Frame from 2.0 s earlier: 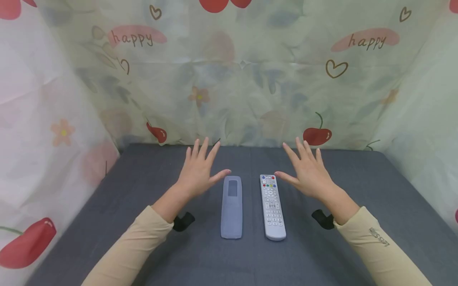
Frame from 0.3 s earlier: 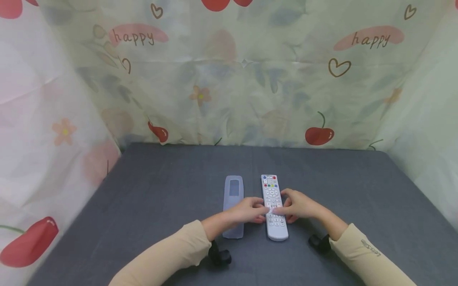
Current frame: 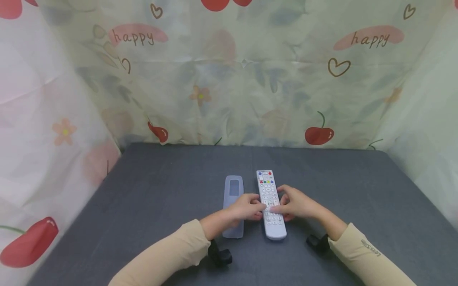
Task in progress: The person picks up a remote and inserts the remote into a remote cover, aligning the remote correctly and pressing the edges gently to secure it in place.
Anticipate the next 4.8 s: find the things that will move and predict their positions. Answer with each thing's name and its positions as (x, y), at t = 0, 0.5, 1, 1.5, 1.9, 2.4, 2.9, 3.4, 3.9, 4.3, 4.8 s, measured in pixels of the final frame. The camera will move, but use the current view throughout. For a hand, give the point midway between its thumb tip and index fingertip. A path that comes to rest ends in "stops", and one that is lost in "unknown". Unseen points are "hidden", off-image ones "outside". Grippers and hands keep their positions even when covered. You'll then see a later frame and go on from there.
white remote control: (270, 203) (261, 195) (252, 188) (247, 184) (247, 182) (250, 176) (253, 171) (246, 184) (249, 186) (247, 184) (248, 179)
left hand: (261, 199) (254, 189) (245, 181) (240, 177) (240, 175) (241, 171) stops
right hand: (271, 198) (263, 191) (255, 186) (252, 183) (252, 182) (252, 176) (256, 171) (255, 176) (256, 172) stops

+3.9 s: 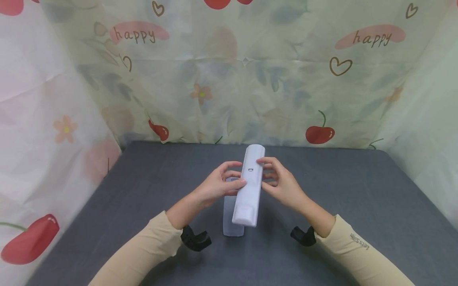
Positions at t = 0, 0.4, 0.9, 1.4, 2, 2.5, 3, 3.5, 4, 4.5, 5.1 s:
white remote control: (250, 184) (248, 182) (249, 178) (251, 178) (251, 179) (255, 178) (255, 178) (255, 179) (257, 171) (257, 167) (256, 166)
left hand: (243, 171) (242, 172) (243, 170) (244, 171) (245, 170) (234, 173) (229, 183) stops
right hand: (257, 171) (257, 167) (254, 169) (255, 170) (255, 170) (259, 171) (259, 171) (259, 171) (262, 165) stops

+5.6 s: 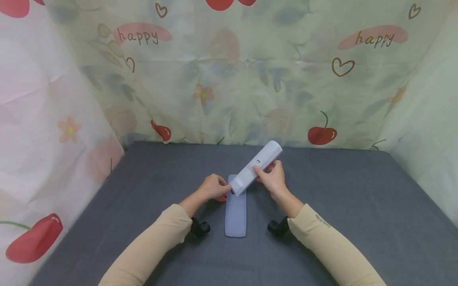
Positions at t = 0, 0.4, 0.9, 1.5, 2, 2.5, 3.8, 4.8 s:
white remote control: (255, 168) (253, 168) (251, 167) (250, 167) (248, 166) (244, 167) (240, 170) (245, 173)
right hand: (260, 164) (258, 164) (256, 163) (254, 161) (252, 161) (248, 158) (243, 159) (248, 164)

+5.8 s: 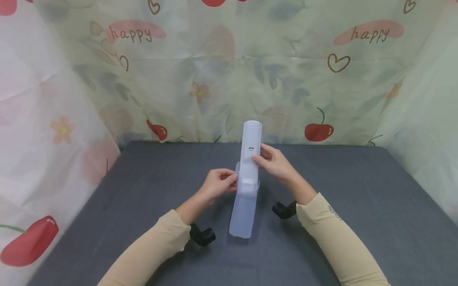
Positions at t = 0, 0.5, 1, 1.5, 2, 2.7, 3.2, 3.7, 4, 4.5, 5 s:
white remote control: (250, 157) (248, 158) (241, 156) (239, 154) (244, 155) (249, 159) (256, 158) (256, 156) (255, 158) (254, 162) (247, 162)
left hand: (238, 175) (241, 170) (241, 168) (241, 164) (244, 165) (246, 169) (243, 165) (242, 170) (241, 168) (241, 169) (245, 167)
right hand: (252, 149) (250, 148) (253, 156) (254, 174) (255, 171) (253, 157) (257, 155) (257, 153) (256, 155) (255, 158) (251, 160)

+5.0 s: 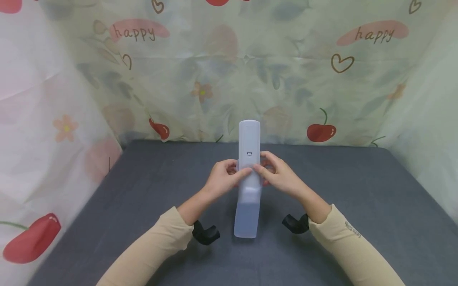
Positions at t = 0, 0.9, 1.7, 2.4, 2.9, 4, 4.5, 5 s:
white remote control: (250, 162) (251, 159) (254, 162) (261, 159) (259, 160) (253, 168) (248, 167) (248, 166)
left hand: (247, 167) (250, 164) (251, 167) (244, 164) (244, 166) (247, 157) (243, 153) (243, 150)
right hand: (253, 160) (261, 164) (261, 153) (264, 150) (262, 151) (256, 158) (259, 173) (260, 170)

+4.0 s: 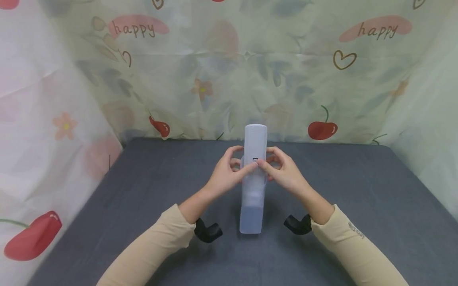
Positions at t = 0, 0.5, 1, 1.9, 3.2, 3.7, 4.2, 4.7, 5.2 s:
left hand: (248, 155) (244, 151) (244, 148) (249, 150) (246, 164) (247, 164) (250, 163) (251, 162) (249, 157)
right hand: (257, 156) (260, 171) (261, 168) (261, 162) (264, 149) (264, 152) (262, 155) (262, 157) (262, 166)

